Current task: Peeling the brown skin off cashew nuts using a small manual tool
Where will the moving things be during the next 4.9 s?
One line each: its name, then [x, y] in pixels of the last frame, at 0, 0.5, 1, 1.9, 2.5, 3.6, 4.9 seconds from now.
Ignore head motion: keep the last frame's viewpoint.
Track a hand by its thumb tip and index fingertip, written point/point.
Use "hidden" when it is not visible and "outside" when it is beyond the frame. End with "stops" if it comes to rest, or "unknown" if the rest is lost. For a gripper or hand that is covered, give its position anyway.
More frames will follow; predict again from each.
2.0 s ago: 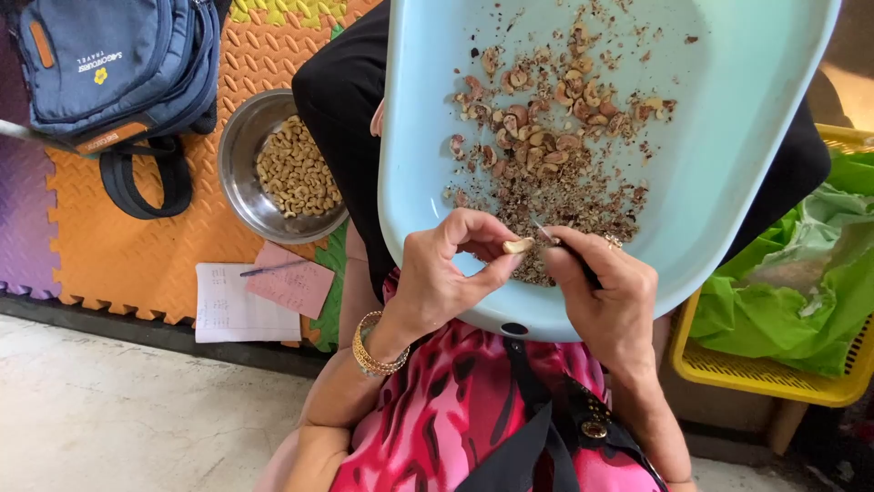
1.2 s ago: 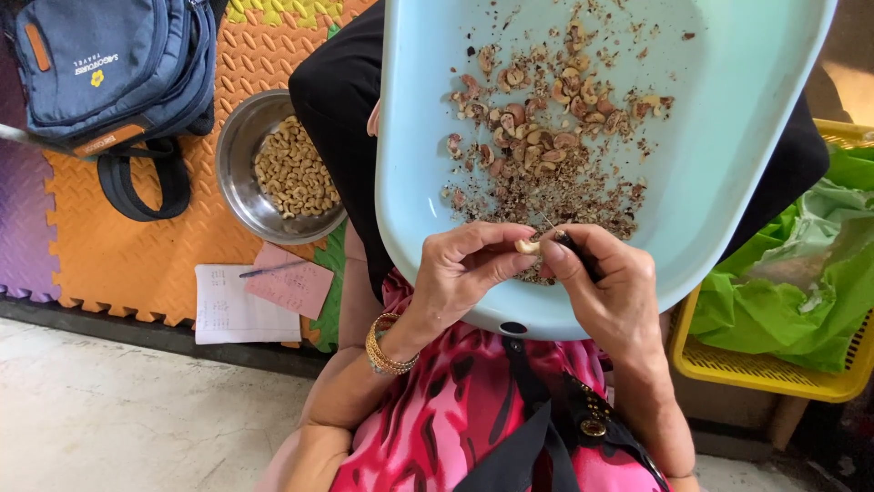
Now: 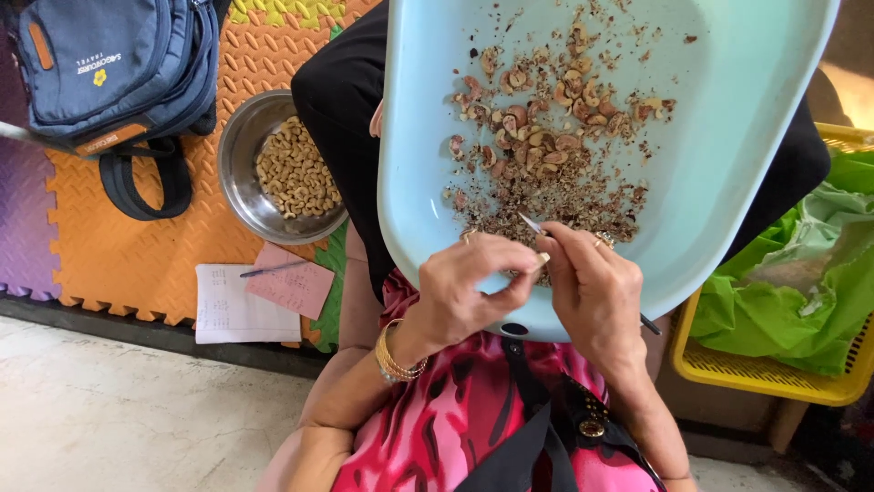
small black-handled peeling knife: [541, 231] [544, 252] [545, 242] [587, 231] [584, 235] [617, 238] [558, 257]
cashew nut: [542, 258] [526, 241] [524, 260] hidden hidden hidden hidden
cashew nut: hidden hidden hidden hidden hidden [565, 229] [541, 233]
left hand: [532, 266]/[539, 261] [509, 244]/[515, 230] [516, 270]/[522, 252] [397, 125]/[401, 115] [518, 128]/[525, 123] [559, 247]/[574, 214] [542, 256]/[551, 218]
right hand: [548, 239]/[537, 225] [551, 258]/[539, 248] [553, 249]/[542, 239] [594, 240]/[582, 230] [589, 245]/[581, 231] [586, 222]/[581, 220] [566, 262]/[550, 253]

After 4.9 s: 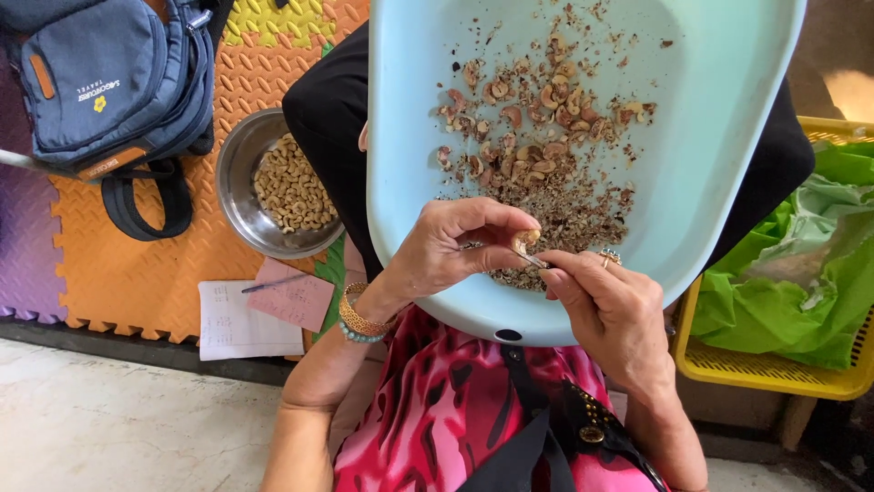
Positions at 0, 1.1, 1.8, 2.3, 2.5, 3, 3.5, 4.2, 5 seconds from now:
small black-handled peeling knife: [544, 264] [537, 254] [534, 255] [530, 251] [530, 249] [535, 249] [538, 245] [532, 264] [528, 264]
left hand: [527, 264]/[534, 226] [521, 263]/[525, 225] [520, 256]/[525, 222] [519, 259]/[520, 222] [519, 258]/[518, 219] [521, 260]/[521, 223] [511, 256]/[518, 221] [510, 267]/[518, 228] [514, 270]/[515, 231]
right hand: [552, 269]/[536, 260] [549, 264]/[539, 250] [541, 261]/[531, 253] [537, 258]/[529, 246] [536, 256]/[530, 244] [542, 253]/[529, 243] [555, 253]/[535, 249] [542, 267]/[526, 256] [532, 273]/[526, 257]

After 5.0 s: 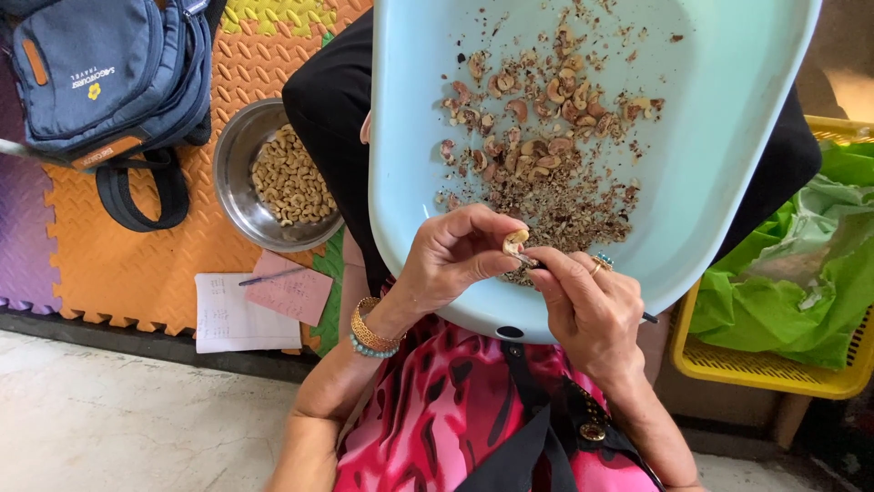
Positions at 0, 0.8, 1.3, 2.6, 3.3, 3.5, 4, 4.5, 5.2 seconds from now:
small black-handled peeling knife: [533, 261] [527, 259] [544, 252] [528, 257] [561, 254] [545, 254] [531, 250] stops
right hand: [537, 270]/[531, 254] [535, 264]/[531, 244] [547, 253]/[546, 232] [535, 262]/[529, 250] [532, 250]/[542, 229] [544, 254]/[529, 242] [538, 257]/[524, 241] stops

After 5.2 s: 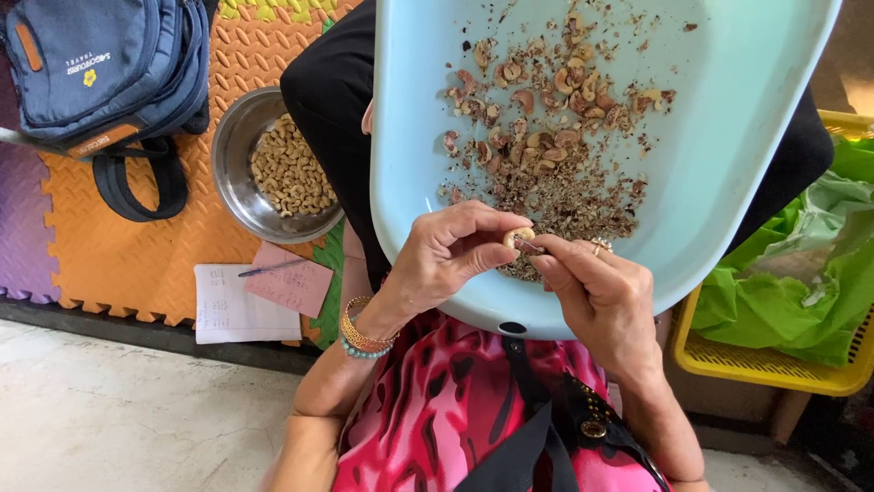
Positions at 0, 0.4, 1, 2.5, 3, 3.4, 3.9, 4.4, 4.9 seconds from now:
small black-handled peeling knife: [537, 249] [533, 248] [552, 244] [538, 248] [545, 246] [542, 250] [552, 252] [568, 257] [560, 246]
cashew nut: [518, 236] [516, 231] [515, 228] [505, 221] [512, 218] [519, 228] [517, 226] [524, 230] [529, 241]
left hand: [516, 254]/[524, 222] [521, 253]/[521, 215] [522, 253]/[520, 218] [505, 228]/[509, 203] [509, 226]/[517, 197] [522, 246]/[526, 208] [512, 237]/[524, 208] [521, 237]/[529, 208] [526, 245]/[531, 223]
right hand: [542, 256]/[529, 243] [546, 255]/[530, 234] [557, 252]/[545, 230] stops

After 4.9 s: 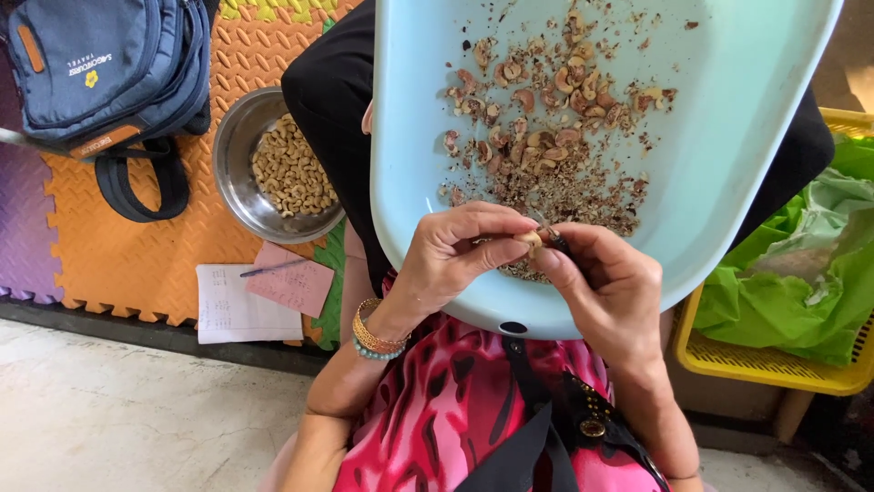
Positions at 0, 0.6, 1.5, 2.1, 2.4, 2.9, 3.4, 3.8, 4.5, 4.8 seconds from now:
small black-handled peeling knife: [560, 245] [549, 247] [566, 261] [564, 268] [560, 265] [539, 266] [535, 265] [536, 262] [549, 264] [545, 266]
cashew nut: [529, 241] [516, 241] [526, 250] [526, 260] [515, 251] [513, 249] [511, 247] [512, 248] stops
left hand: [525, 244]/[531, 222] [512, 232]/[516, 217] [527, 257]/[531, 233] [522, 280]/[527, 239] [523, 279]/[519, 233] [518, 272]/[517, 231] [516, 273]/[515, 229] stops
right hand: [537, 253]/[539, 232] [556, 253]/[540, 237] [547, 257]/[546, 245] [543, 266]/[544, 256] [567, 265]/[547, 254] [546, 270]/[535, 255] [544, 270]/[537, 256] [543, 266]/[539, 254] [559, 270]/[547, 257] [552, 271]/[543, 260]

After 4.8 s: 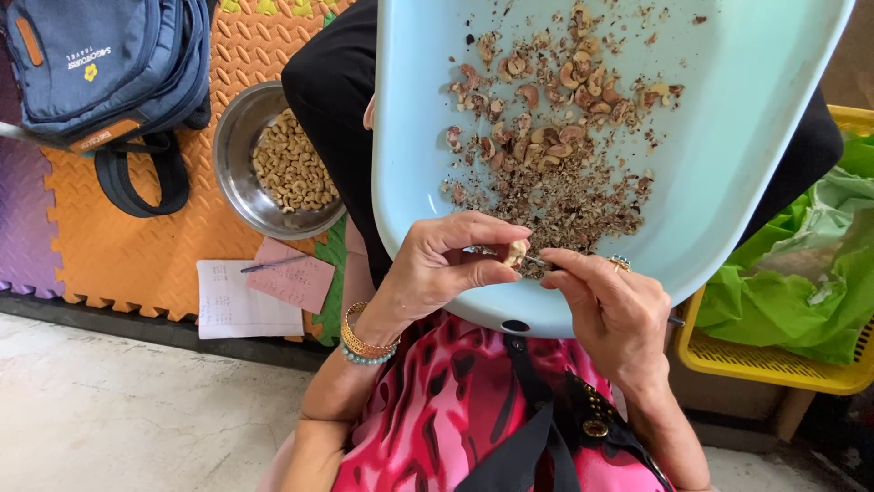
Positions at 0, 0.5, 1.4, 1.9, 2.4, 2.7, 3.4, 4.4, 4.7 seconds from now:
small black-handled peeling knife: [549, 265] [538, 270] [584, 258] [590, 250] [590, 252] [594, 252] [631, 240] [608, 256] [609, 249]
cashew nut: [516, 253] [514, 260] [278, 196] hidden hidden hidden hidden hidden hidden
cashew nut: hidden hidden hidden hidden hidden hidden [583, 123] [556, 252] [552, 239]
left hand: [517, 278]/[520, 231] [515, 280]/[522, 243] [295, 191]/[280, 189] [304, 187]/[281, 163] [538, 94]/[546, 80] [567, 85]/[559, 78] [568, 133]/[587, 112] [555, 269]/[571, 230] [560, 262]/[565, 221]
right hand: [555, 270]/[546, 258] [546, 273]/[539, 262] [578, 253]/[575, 244] [585, 248]/[579, 237] [575, 254]/[576, 238] [581, 253]/[582, 237] [615, 243]/[618, 214] [578, 243]/[575, 234] [576, 241]/[575, 227]

